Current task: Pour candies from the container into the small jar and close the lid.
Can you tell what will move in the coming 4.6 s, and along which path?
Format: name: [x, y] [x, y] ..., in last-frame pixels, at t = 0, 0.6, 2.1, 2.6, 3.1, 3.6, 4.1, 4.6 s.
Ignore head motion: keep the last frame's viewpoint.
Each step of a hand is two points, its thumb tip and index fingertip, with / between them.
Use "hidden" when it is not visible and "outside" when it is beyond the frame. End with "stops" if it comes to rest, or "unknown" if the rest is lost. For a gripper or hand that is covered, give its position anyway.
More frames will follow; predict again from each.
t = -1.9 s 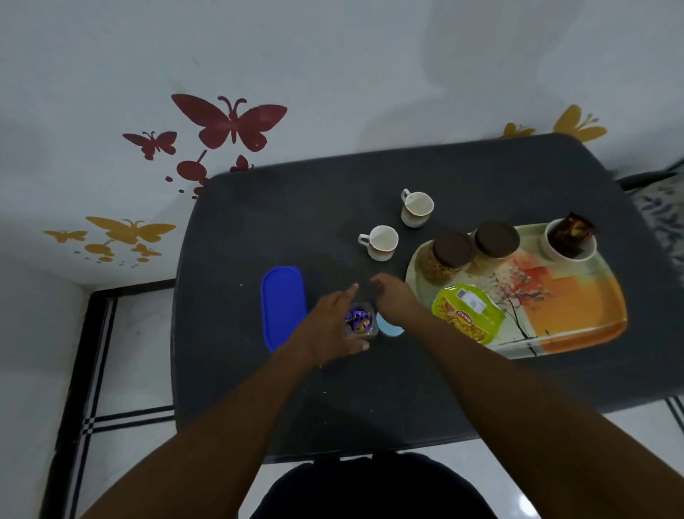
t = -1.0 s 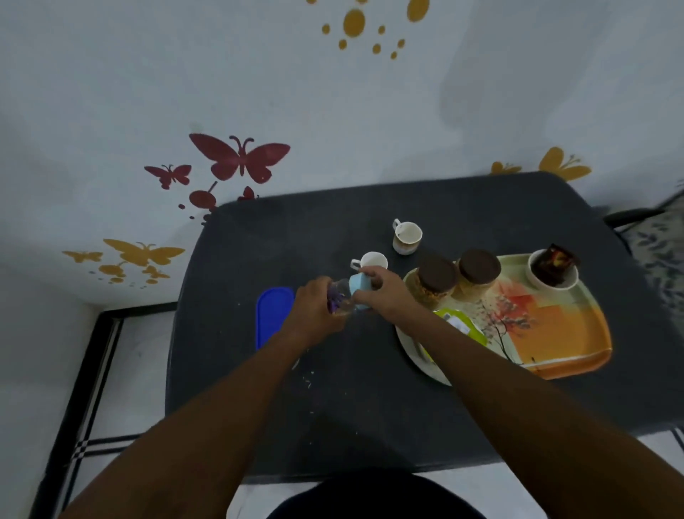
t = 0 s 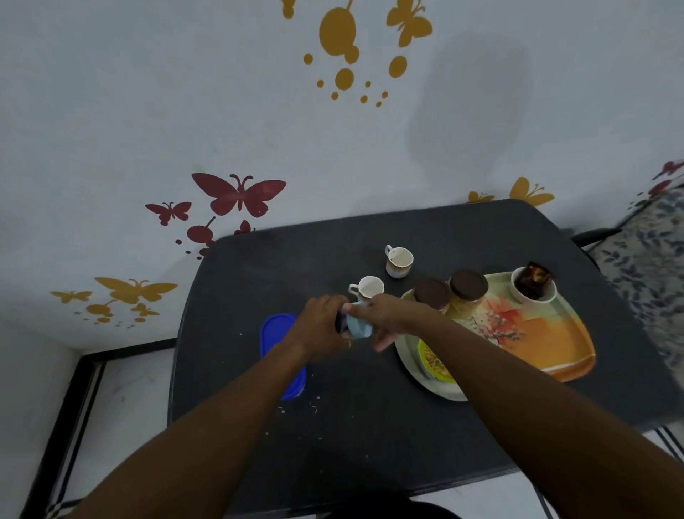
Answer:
small clear candy jar: [342, 322] [425, 290] hidden hidden hidden hidden hidden hidden
light blue jar lid: [359, 323] [445, 282] [506, 295] [503, 282] stops
left hand: [351, 340]/[347, 315] [443, 309]/[423, 278] [499, 333]/[479, 277] [499, 331]/[481, 277] [491, 323]/[479, 275] [417, 271]/[411, 257] [384, 283]/[365, 266] [381, 285]/[362, 268]
right hand: [342, 308]/[363, 318] [426, 269]/[448, 274] [493, 310]/[508, 287] [507, 318]/[501, 286] [509, 302]/[497, 280] [452, 269]/[440, 255] [409, 270]/[401, 260] [403, 271]/[388, 248]

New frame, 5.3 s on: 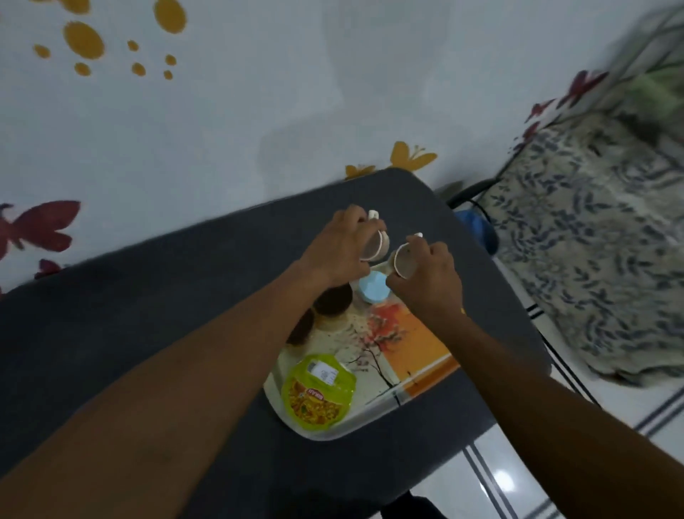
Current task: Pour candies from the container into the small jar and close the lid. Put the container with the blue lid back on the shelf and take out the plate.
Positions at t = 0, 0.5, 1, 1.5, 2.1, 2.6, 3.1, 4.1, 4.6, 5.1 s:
white teacup: [373, 243] [431, 309] [426, 306] [426, 303] [426, 303] [426, 303] [426, 303] hidden hidden hidden
white teacup: [407, 260] [440, 337] [438, 323] [445, 327] [445, 327] [445, 327] [445, 327] hidden hidden hidden
oval container with blue lid: [98, 448] [98, 448] [98, 448] [98, 448] [116, 447] [261, 301] outside outside outside outside
left hand: [364, 267]/[378, 228] [442, 313]/[464, 301] [440, 313]/[453, 286] [232, 298]/[232, 275] [96, 439]/[83, 457] [235, 272]/[260, 287] outside/[646, 259] outside outside outside
right hand: [390, 277]/[412, 240] [438, 348]/[456, 325] [442, 320]/[460, 298] [285, 312]/[281, 283] [124, 453]/[139, 446] [277, 286]/[287, 288] outside outside outside outside

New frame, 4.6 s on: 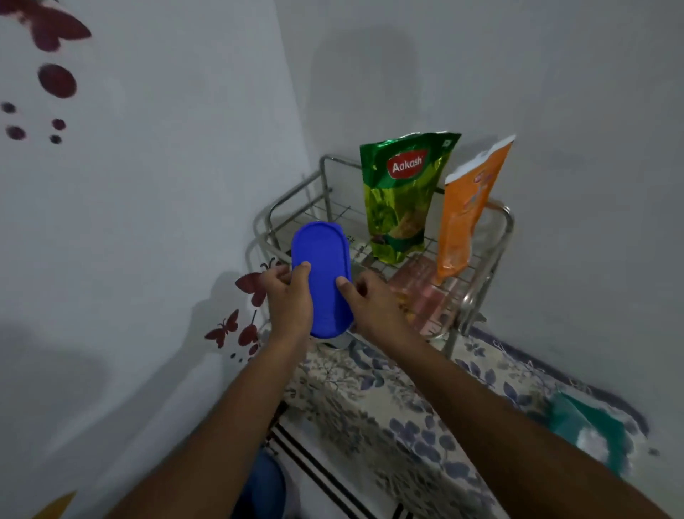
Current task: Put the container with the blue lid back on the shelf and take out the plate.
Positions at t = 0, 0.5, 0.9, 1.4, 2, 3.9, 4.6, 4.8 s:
oval container with blue lid: [322, 278] [313, 207] [317, 202] [312, 199] [306, 205] stops
square leaf-patterned plate: [326, 329] [326, 329] [326, 329] [326, 329] [326, 329] [321, 343] outside outside
left hand: [303, 265]/[291, 267] [289, 194]/[291, 184] [297, 193]/[298, 183] [294, 202]/[294, 191] [296, 283]/[298, 267] [297, 350]/[294, 349] outside outside
right hand: [339, 274]/[355, 296] [318, 203]/[321, 219] [317, 199]/[318, 212] [312, 216]/[322, 219] [314, 299]/[323, 282] [340, 357]/[342, 360] outside outside

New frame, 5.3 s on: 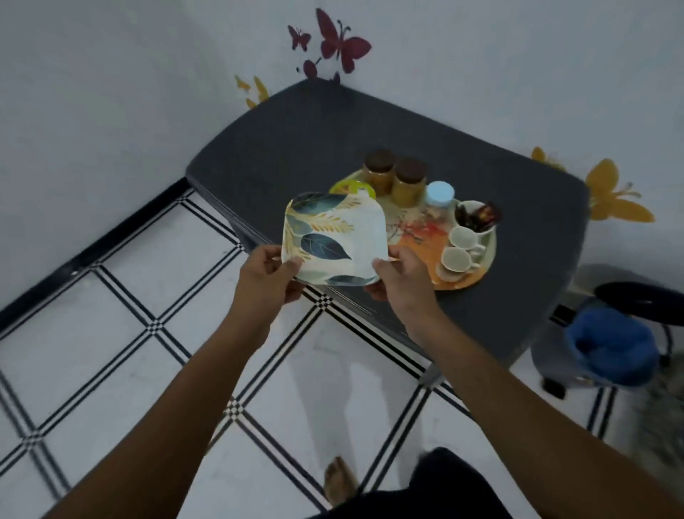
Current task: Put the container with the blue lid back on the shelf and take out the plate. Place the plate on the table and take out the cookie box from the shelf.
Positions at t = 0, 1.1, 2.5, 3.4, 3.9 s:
square leaf-patterned plate: [335, 239] [299, 137] [283, 124] hidden hidden
left hand: [293, 256]/[291, 254] [279, 156]/[281, 153] [371, 59]/[379, 49] unknown
right hand: [377, 260]/[376, 257] [319, 172]/[329, 166] [410, 83]/[431, 80] unknown

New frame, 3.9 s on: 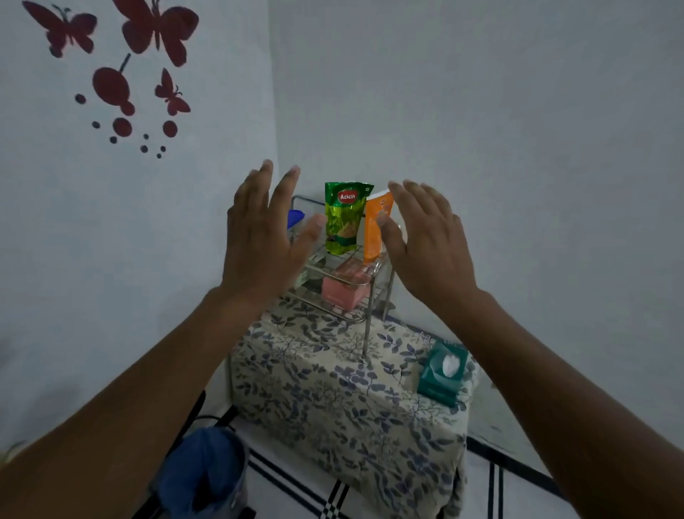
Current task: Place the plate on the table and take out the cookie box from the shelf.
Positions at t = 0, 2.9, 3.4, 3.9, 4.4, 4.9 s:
pink coconut macaroons box: [346, 286] [336, 282] [315, 298] [241, 388] hidden hidden
left hand: [319, 212]/[290, 168] [327, 278]/[325, 280] [305, 302]/[298, 303] [233, 422]/[217, 418] unknown
right hand: [386, 214]/[396, 183] [332, 308]/[336, 308] [335, 302]/[339, 303] [249, 367]/[240, 377] unknown

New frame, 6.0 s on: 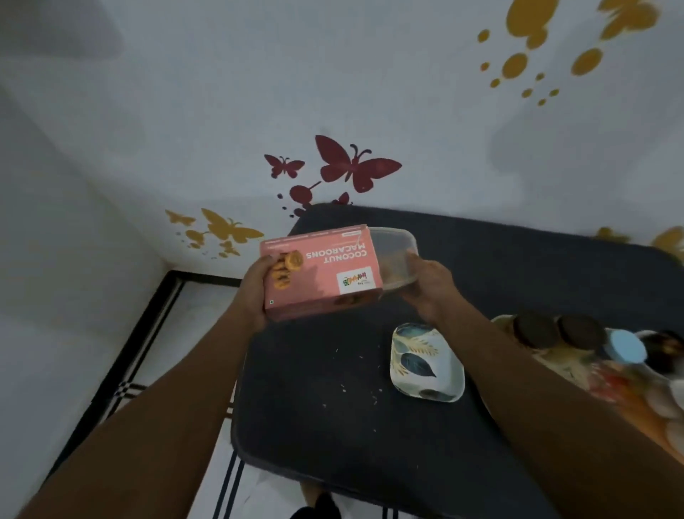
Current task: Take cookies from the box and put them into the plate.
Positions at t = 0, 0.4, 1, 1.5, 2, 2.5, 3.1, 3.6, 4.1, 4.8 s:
pink coconut macaroons box: [321, 272] [330, 277] [339, 292] stops
clear plastic cookie tub: [391, 260] [439, 259] [381, 245] [386, 234] [351, 213] [337, 224] [296, 238] [297, 226] [385, 237] [407, 275]
clear plastic tub lid: [392, 251] [433, 237] [441, 216] [436, 191] [398, 155] [378, 158] [349, 167] [337, 237] [372, 244] [372, 244]
left hand: [280, 258]/[291, 261] [311, 275]/[295, 286] [354, 208]/[361, 220] [337, 185]/[372, 209] [336, 191]/[361, 204] [327, 203]/[344, 213] [268, 230]/[294, 236] [267, 225]/[294, 226] [364, 213]/[383, 231] [411, 257]/[406, 259]
right hand: [403, 254]/[403, 261] [488, 255]/[490, 269] [433, 234]/[431, 244] [449, 204]/[434, 206] [346, 231]/[359, 194] [358, 227]/[351, 207] [365, 229]/[365, 216] [350, 279]/[352, 260] [402, 227]/[418, 216] [405, 282]/[405, 266]

